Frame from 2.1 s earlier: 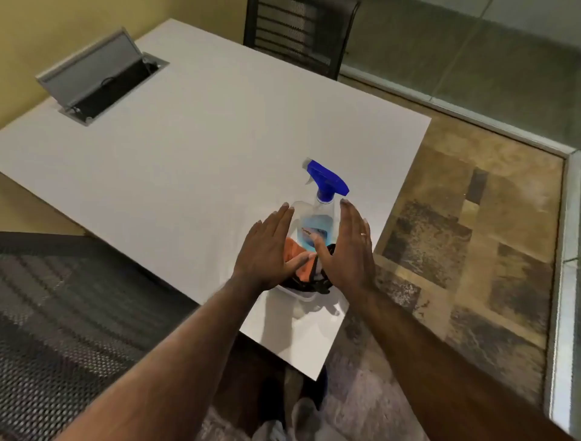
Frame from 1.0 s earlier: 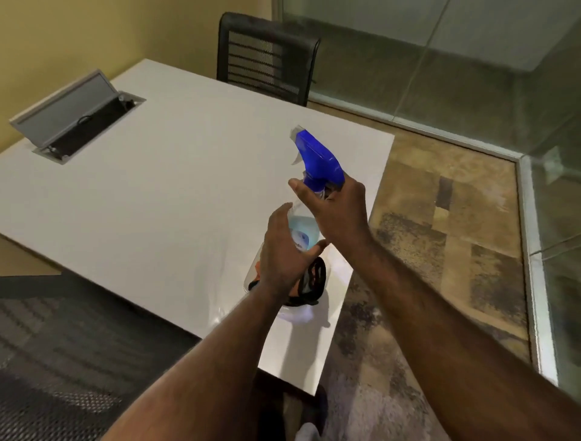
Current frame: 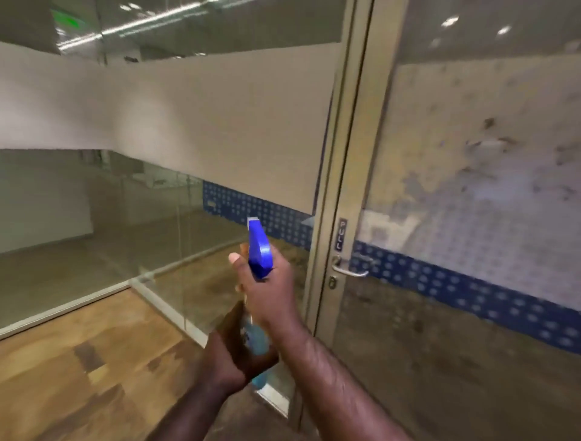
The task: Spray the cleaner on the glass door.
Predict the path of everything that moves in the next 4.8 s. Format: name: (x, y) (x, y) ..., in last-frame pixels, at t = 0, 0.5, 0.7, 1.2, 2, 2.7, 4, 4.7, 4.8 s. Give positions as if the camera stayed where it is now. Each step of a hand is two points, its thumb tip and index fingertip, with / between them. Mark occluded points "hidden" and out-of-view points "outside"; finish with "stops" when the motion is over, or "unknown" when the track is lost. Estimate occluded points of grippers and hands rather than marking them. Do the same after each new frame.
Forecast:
spray bottle with blue nozzle: (258, 305) (437, 256) (447, 230) (441, 184) (500, 175) outside (506, 243) (379, 273) (366, 276)
left hand: (288, 353)/(270, 311) (444, 295)/(438, 254) (458, 267)/(445, 234) (452, 212)/(444, 188) (515, 207)/(507, 181) outside (513, 280)/(506, 253) (391, 306)/(376, 283) (378, 309)/(359, 285)
right hand: (244, 253)/(254, 257) (430, 202)/(434, 203) (449, 171)/(451, 187) (440, 125)/(442, 138) (498, 114)/(507, 130) outside (492, 196)/(506, 196) (368, 243)/(371, 236) (352, 248)/(353, 241)

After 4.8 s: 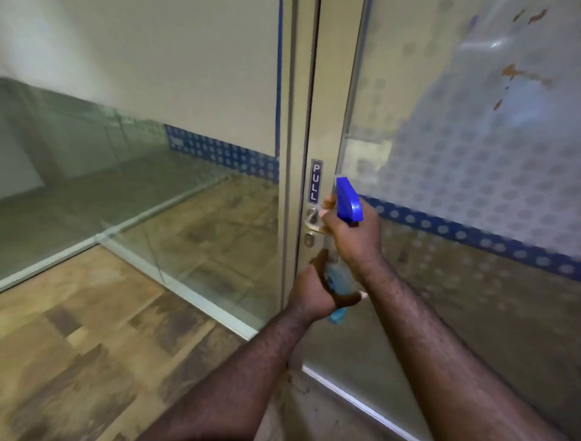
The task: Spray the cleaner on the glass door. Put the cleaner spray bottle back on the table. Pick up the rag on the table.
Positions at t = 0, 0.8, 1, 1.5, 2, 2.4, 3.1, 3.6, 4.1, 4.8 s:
spray bottle with blue nozzle: (341, 255) outside outside hidden hidden hidden outside hidden hidden hidden
left hand: (358, 297)/(333, 261) outside outside outside outside outside outside unknown
right hand: (321, 216)/(322, 205) outside outside unknown

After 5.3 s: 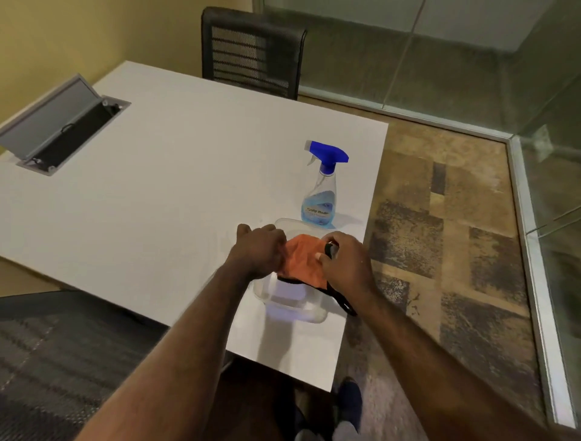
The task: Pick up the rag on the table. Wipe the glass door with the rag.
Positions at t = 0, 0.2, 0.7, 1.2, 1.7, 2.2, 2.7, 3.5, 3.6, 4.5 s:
orange rag with black trim: (305, 261) (333, 241) outside hidden hidden hidden hidden hidden hidden hidden
left hand: (282, 252)/(282, 245) (289, 229)/(296, 217) outside unknown
right hand: (316, 251)/(323, 243) (353, 234)/(360, 218) outside unknown

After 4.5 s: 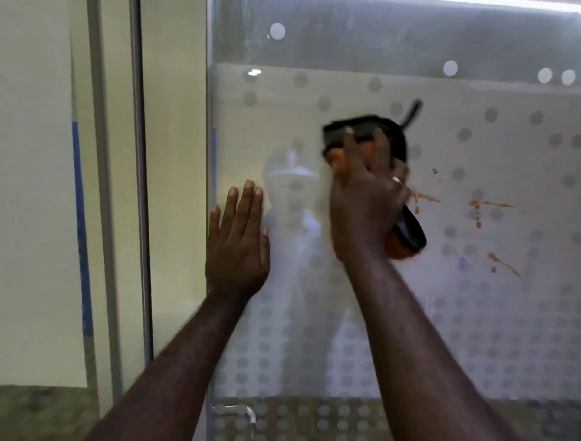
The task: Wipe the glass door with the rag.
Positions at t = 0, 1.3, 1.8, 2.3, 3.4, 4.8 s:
orange rag with black trim: (370, 177) (398, 195) (455, 209) (490, 230) (441, 286) (543, 279)
left hand: (258, 224)/(250, 190) (258, 226)/(247, 191) (257, 226)/(247, 191) (258, 226)/(247, 190) (333, 228)/(320, 190) (330, 227)/(318, 190)
right hand: (339, 178)/(353, 142) (376, 185)/(379, 153) (430, 201)/(443, 166) (460, 216)/(476, 182) (404, 272)/(415, 241) (511, 266)/(535, 238)

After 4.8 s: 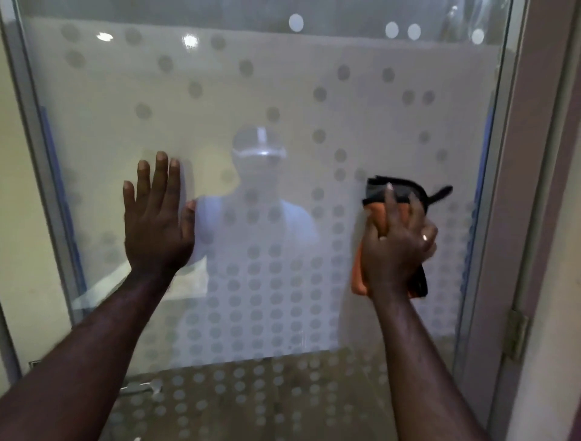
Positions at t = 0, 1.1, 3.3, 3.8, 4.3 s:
orange rag with black trim: (393, 232) (362, 152) hidden hidden (402, 236)
right hand: (370, 222)/(387, 194) (339, 148)/(345, 103) unknown

